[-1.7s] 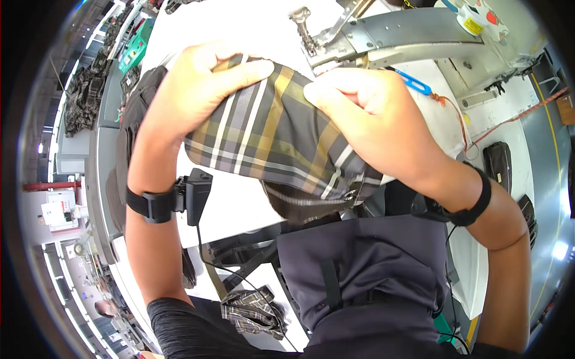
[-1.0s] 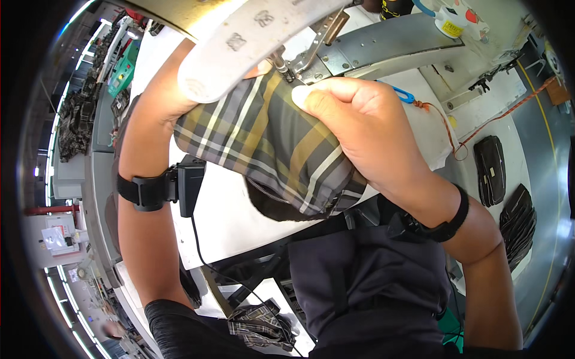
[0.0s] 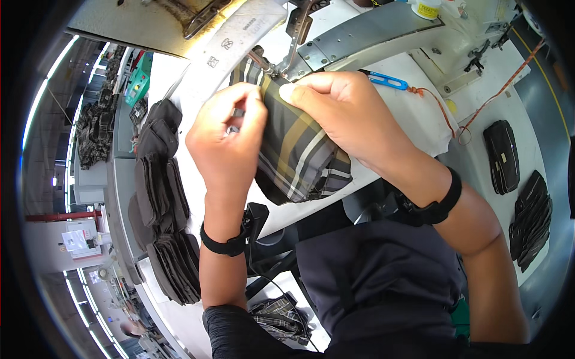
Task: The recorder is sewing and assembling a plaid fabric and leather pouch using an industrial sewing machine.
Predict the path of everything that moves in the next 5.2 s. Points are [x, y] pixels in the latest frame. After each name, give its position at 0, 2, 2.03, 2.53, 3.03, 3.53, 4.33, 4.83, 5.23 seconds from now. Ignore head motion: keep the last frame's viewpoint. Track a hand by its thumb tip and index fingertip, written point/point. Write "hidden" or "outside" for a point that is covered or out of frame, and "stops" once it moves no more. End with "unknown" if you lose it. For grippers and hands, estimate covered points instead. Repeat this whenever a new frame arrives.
plaid fabric pouch with dark zipper strip: [292, 139] [292, 144] [294, 145] [301, 146] [304, 142] [304, 152] [297, 143] stops
left hand: [253, 96]/[252, 87] [256, 95]/[254, 85] [259, 92]/[257, 81] [271, 90]/[264, 81] [271, 84]/[264, 71] [272, 93]/[267, 67] [267, 87]/[264, 77] [271, 86]/[270, 76] [282, 86]/[280, 79]
right hand: [290, 98]/[287, 109] [289, 92]/[285, 99] [290, 91]/[285, 99] [293, 91]/[288, 97] [294, 93]/[293, 103] [292, 98]/[291, 114] [296, 89]/[292, 102] stops

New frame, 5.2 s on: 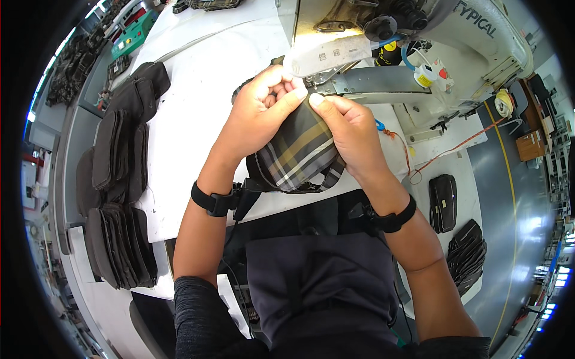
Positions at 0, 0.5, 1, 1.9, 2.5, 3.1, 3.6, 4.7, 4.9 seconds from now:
plaid fabric pouch with dark zipper strip: [296, 145] [296, 143] [299, 144] [285, 134] [279, 106] [290, 116] [291, 115] [286, 124] [292, 110]
left hand: [301, 94]/[298, 88] [283, 99]/[285, 102] [299, 95]/[298, 89] [248, 83]/[236, 69] [286, 165]/[320, 121] [292, 153]/[312, 141] [297, 154]/[314, 136] [300, 163]/[318, 139] [296, 145]/[312, 123]
right hand: [316, 99]/[305, 111] [314, 100]/[302, 111] [314, 100]/[301, 109] [311, 99]/[298, 107] [313, 159]/[303, 142] [316, 154]/[311, 127] [323, 168]/[311, 140] [325, 181]/[307, 148] [322, 164]/[303, 129]

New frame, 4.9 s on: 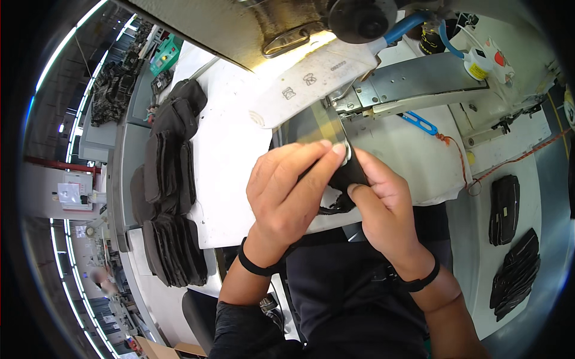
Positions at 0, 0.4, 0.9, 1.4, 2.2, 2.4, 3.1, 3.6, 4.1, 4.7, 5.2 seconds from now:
plaid fabric pouch with dark zipper strip: [314, 130] [326, 149] [324, 146] [315, 154] [314, 160] [315, 161] [321, 161] [288, 111] [305, 129] [315, 139] [314, 175]
left hand: [323, 171]/[336, 147] [308, 136]/[317, 120] [295, 131]/[298, 115] [288, 125]/[293, 111] [289, 129]/[320, 117] [291, 126]/[314, 112] [307, 129]/[319, 116] [334, 131]/[330, 121] [328, 164]/[328, 146] [320, 167]/[327, 148] [294, 143]/[308, 133]
right hand: [356, 188]/[332, 149] [340, 160]/[322, 122] [351, 191]/[341, 161] [324, 175]/[321, 154] [332, 155]/[323, 130] [335, 148]/[326, 126] [330, 144]/[325, 131] [333, 140]/[325, 128] [339, 169]/[332, 142] [346, 185]/[344, 154] [340, 189]/[330, 166]

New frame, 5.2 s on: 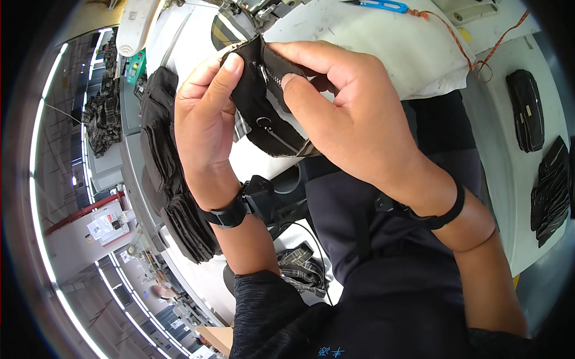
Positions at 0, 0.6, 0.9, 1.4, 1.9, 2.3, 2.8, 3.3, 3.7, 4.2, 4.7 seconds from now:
plaid fabric pouch with dark zipper strip: [261, 85] [262, 75] [248, 47] [238, 51] [218, 45] [269, 53] [257, 50] [250, 61] [250, 62] [271, 70] [226, 44]
left hand: [229, 63]/[244, 49] [247, 65]/[255, 53] [261, 76]/[257, 55] [275, 81]/[263, 63] [266, 66]/[258, 42] [251, 41]/[250, 24] [222, 47]/[215, 37] [220, 55]/[238, 29] [228, 50]/[242, 29] [242, 38]/[243, 26] [283, 59]/[262, 31]
right hand: [287, 85]/[274, 69] [300, 84]/[276, 52] [295, 85]/[276, 54] [300, 89]/[279, 60] [287, 61]/[269, 38] [275, 48]/[263, 26] [321, 98]/[304, 65] [270, 59]/[269, 36] [277, 55]/[271, 33] [260, 32]/[256, 32] [290, 49]/[277, 38]

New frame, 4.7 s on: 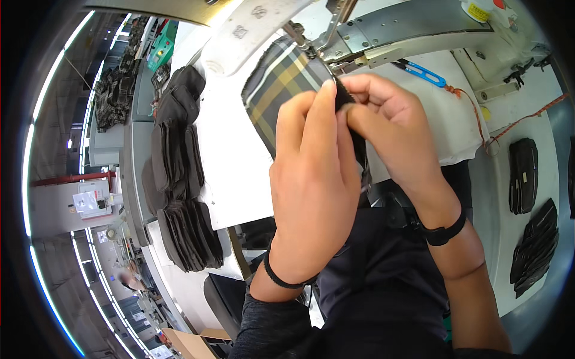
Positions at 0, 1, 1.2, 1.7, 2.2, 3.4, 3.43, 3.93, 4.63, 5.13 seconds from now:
plaid fabric pouch with dark zipper strip: [287, 83] [287, 97] [287, 86] [272, 58] [288, 56] [310, 104] [309, 102] [303, 97] [301, 99] [300, 106]
left hand: [341, 119]/[329, 84] [350, 148]/[348, 123] [344, 129]/[339, 105] [338, 97]/[329, 69] [346, 117]/[333, 75] [295, 90]/[305, 72] [295, 88]/[305, 72] [260, 81]/[296, 65] [269, 82]/[299, 67] [276, 79]/[297, 68]
right hand: [343, 105]/[333, 89] [359, 142]/[342, 118] [351, 122]/[334, 101] [355, 91]/[347, 69] [371, 90]/[361, 75] [324, 98]/[318, 83] [324, 95]/[319, 82] [325, 111]/[327, 87] [316, 94]/[321, 91] [324, 98]/[325, 91]

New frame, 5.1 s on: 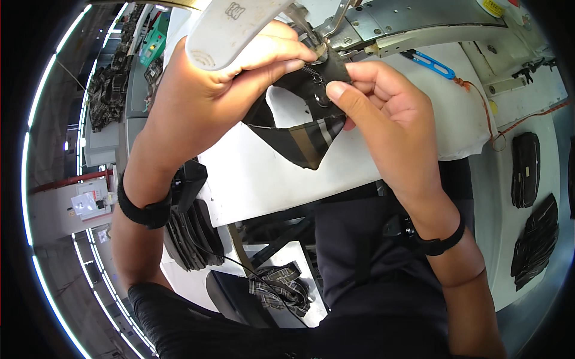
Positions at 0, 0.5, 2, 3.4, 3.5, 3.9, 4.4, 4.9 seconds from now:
plaid fabric pouch with dark zipper strip: [305, 99] [310, 105] [313, 98] [317, 102] [317, 102] [328, 108] [314, 82] [306, 83]
left hand: [278, 69]/[301, 57] [291, 70]/[309, 53] [288, 77]/[309, 58] [305, 74]/[310, 56] [308, 78]/[312, 59] [323, 75]/[321, 60] [302, 82]/[299, 59] [283, 76]/[291, 65]
right hand: [332, 89]/[332, 81] [323, 80]/[322, 77] [325, 87]/[321, 86] [332, 87]/[332, 88] [333, 92]/[332, 94] [333, 89]/[320, 74] [338, 105]/[332, 81] [335, 105]/[329, 84]

